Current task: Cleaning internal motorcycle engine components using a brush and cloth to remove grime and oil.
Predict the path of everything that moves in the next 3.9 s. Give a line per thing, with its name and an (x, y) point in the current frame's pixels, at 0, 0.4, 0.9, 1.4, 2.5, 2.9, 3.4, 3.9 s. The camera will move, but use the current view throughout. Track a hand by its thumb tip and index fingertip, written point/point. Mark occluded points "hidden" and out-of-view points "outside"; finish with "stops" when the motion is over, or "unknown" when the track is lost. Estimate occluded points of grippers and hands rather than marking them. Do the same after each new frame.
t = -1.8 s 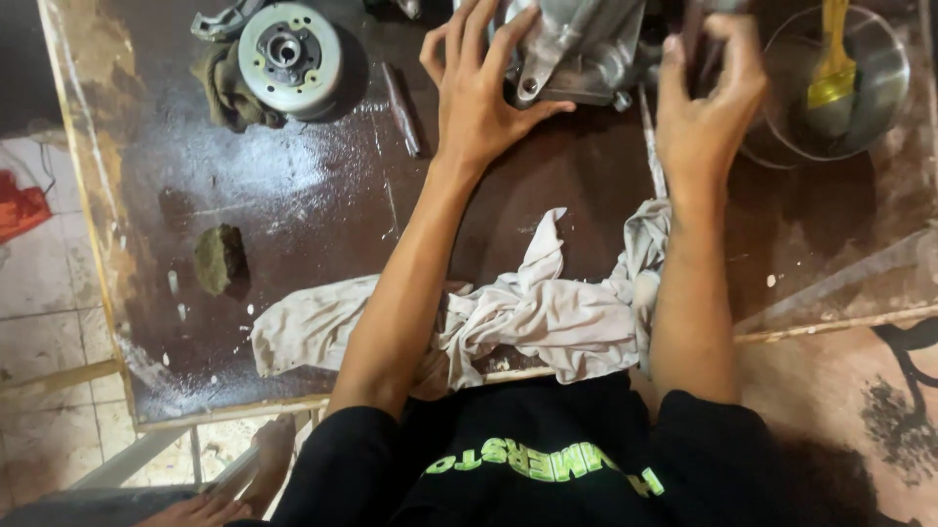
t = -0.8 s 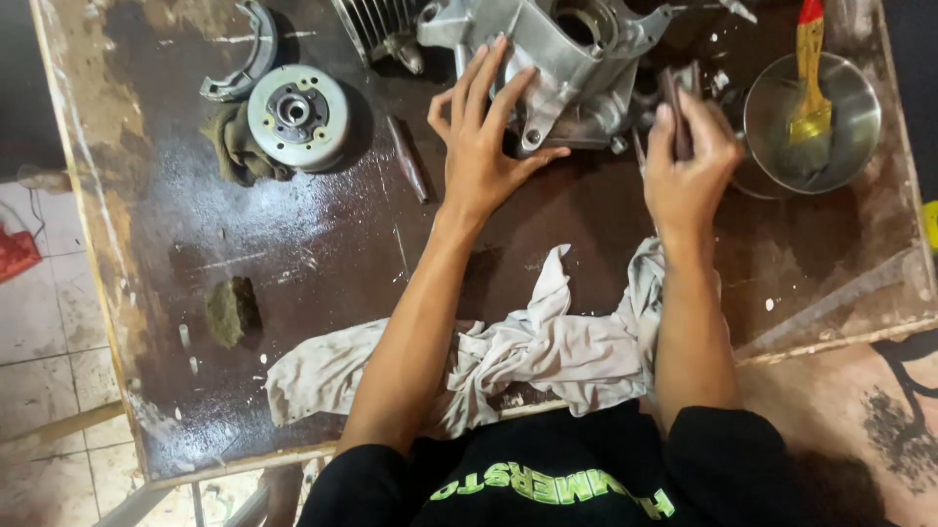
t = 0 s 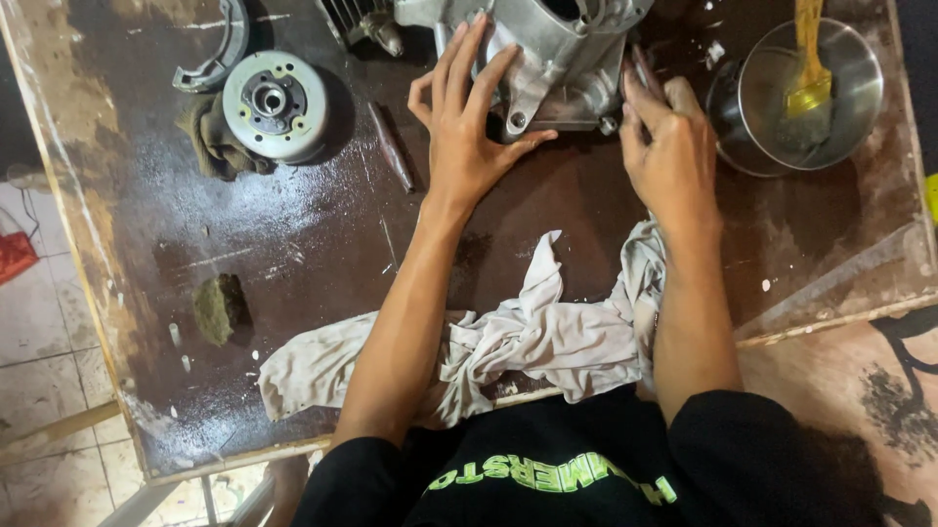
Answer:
folded sandpaper piece: (645, 79) (650, 54) (652, 60) (773, 67) (691, 67) (651, 61) (642, 72) (666, 74)
right hand: (631, 114)/(630, 74) (635, 90)/(634, 64) (642, 91)/(644, 58) (746, 83)/(763, 50) (679, 79)/(682, 46) (637, 110)/(629, 80) (646, 104)/(636, 75) (651, 91)/(666, 67)

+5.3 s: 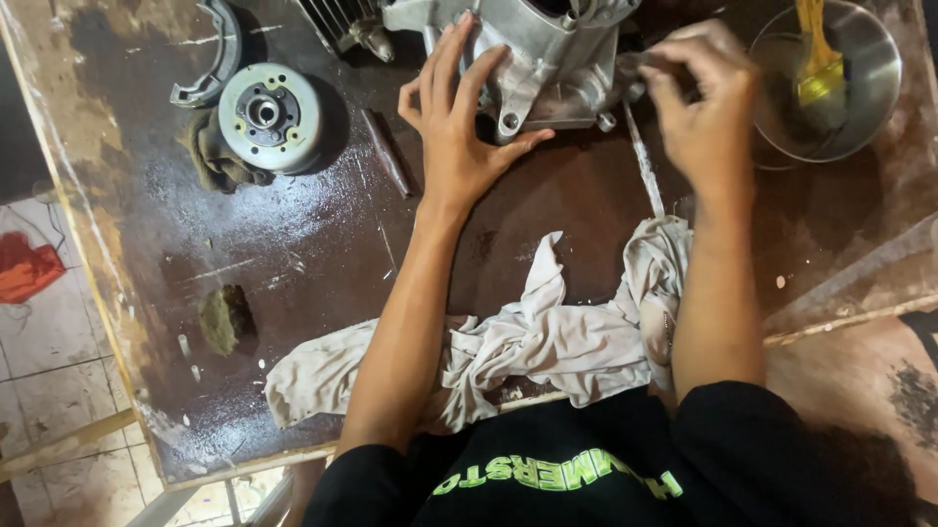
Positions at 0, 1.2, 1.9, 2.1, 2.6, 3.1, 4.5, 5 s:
folded sandpaper piece: (655, 70) (653, 86) (661, 79) (660, 67) (618, 80) (587, 86) hidden (685, 64)
right hand: (659, 80)/(656, 65) (638, 95)/(665, 95) (653, 84)/(677, 83) (663, 67)/(671, 58) (609, 74)/(615, 56) (602, 103)/(599, 78) (776, 97)/(769, 72) (674, 80)/(679, 26)

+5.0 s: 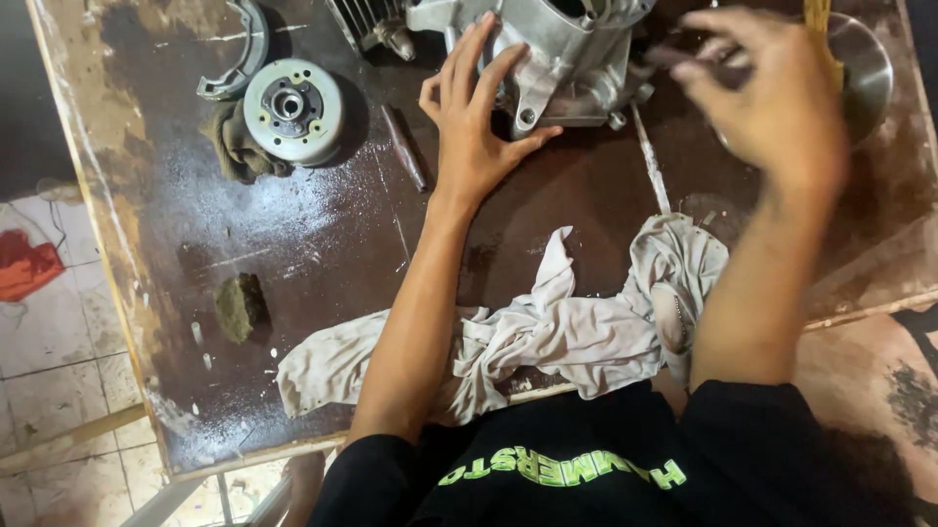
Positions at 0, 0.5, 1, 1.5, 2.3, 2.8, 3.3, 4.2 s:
folded sandpaper piece: (698, 62) (629, 76) (589, 95) (599, 112) (565, 114) (586, 101) (578, 96) (594, 101)
right hand: (687, 77)/(692, 25) (629, 84)/(628, 75) (598, 106)/(604, 100) (615, 135)/(609, 115) (562, 131)/(550, 109) (583, 123)/(578, 101) (586, 115)/(566, 97) (592, 112)/(584, 113)

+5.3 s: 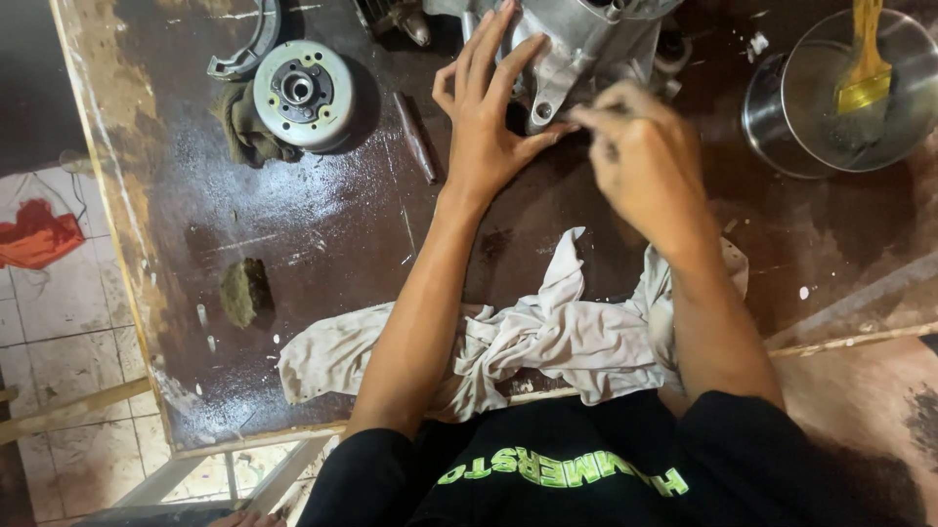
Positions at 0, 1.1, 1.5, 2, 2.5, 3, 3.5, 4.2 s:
folded sandpaper piece: (592, 114) (538, 141) (557, 87) (574, 81) (512, 110) (524, 121) (528, 92) (596, 66)
left hand: (568, 136)/(537, 38) (553, 121)/(501, 20) (549, 112)/(509, 24) (573, 161)/(497, 24) (518, 118)/(504, 107) (515, 110)/(507, 107) (528, 118)/(508, 91) (545, 116)/(544, 75)
right hand: (601, 139)/(577, 115) (550, 158)/(535, 135) (551, 106)/(539, 82) (580, 95)/(573, 45) (510, 145)/(541, 126) (536, 116)/(544, 105) (509, 130)/(529, 100) (586, 91)/(603, 53)

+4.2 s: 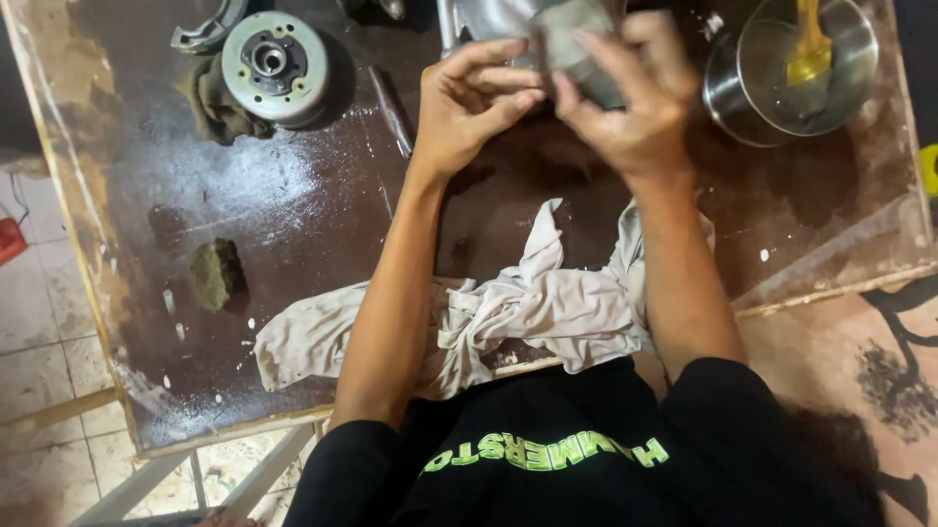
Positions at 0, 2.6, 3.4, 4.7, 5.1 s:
folded sandpaper piece: (576, 50) (433, 8) outside outside outside
left hand: (528, 100)/(526, 61) outside outside outside outside

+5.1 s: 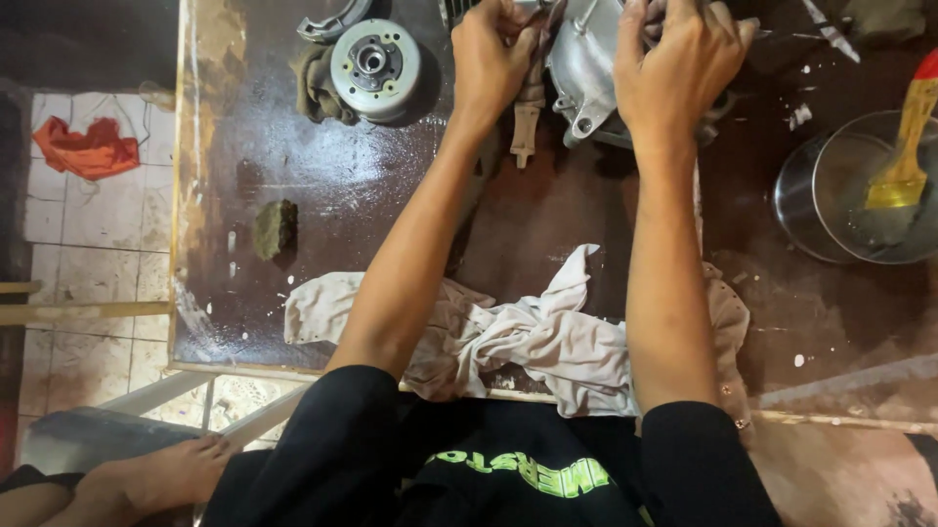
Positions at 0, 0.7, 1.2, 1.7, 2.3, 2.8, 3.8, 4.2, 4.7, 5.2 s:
folded sandpaper piece: (545, 32) (545, 25) (542, 20) (551, 15) (550, 46) (510, 55) (537, 35) (541, 25) (530, 67) (557, 55)
left hand: (528, 25)/(515, 18) (535, 17)/(529, 9) (533, 10)/(520, 9) (540, 3)/outside (541, 53)/(541, 33) (585, 122)/(552, 42) (600, 121)/(564, 12) (612, 125)/(580, 8) (585, 152)/(557, 44) (601, 162)/(591, 50)

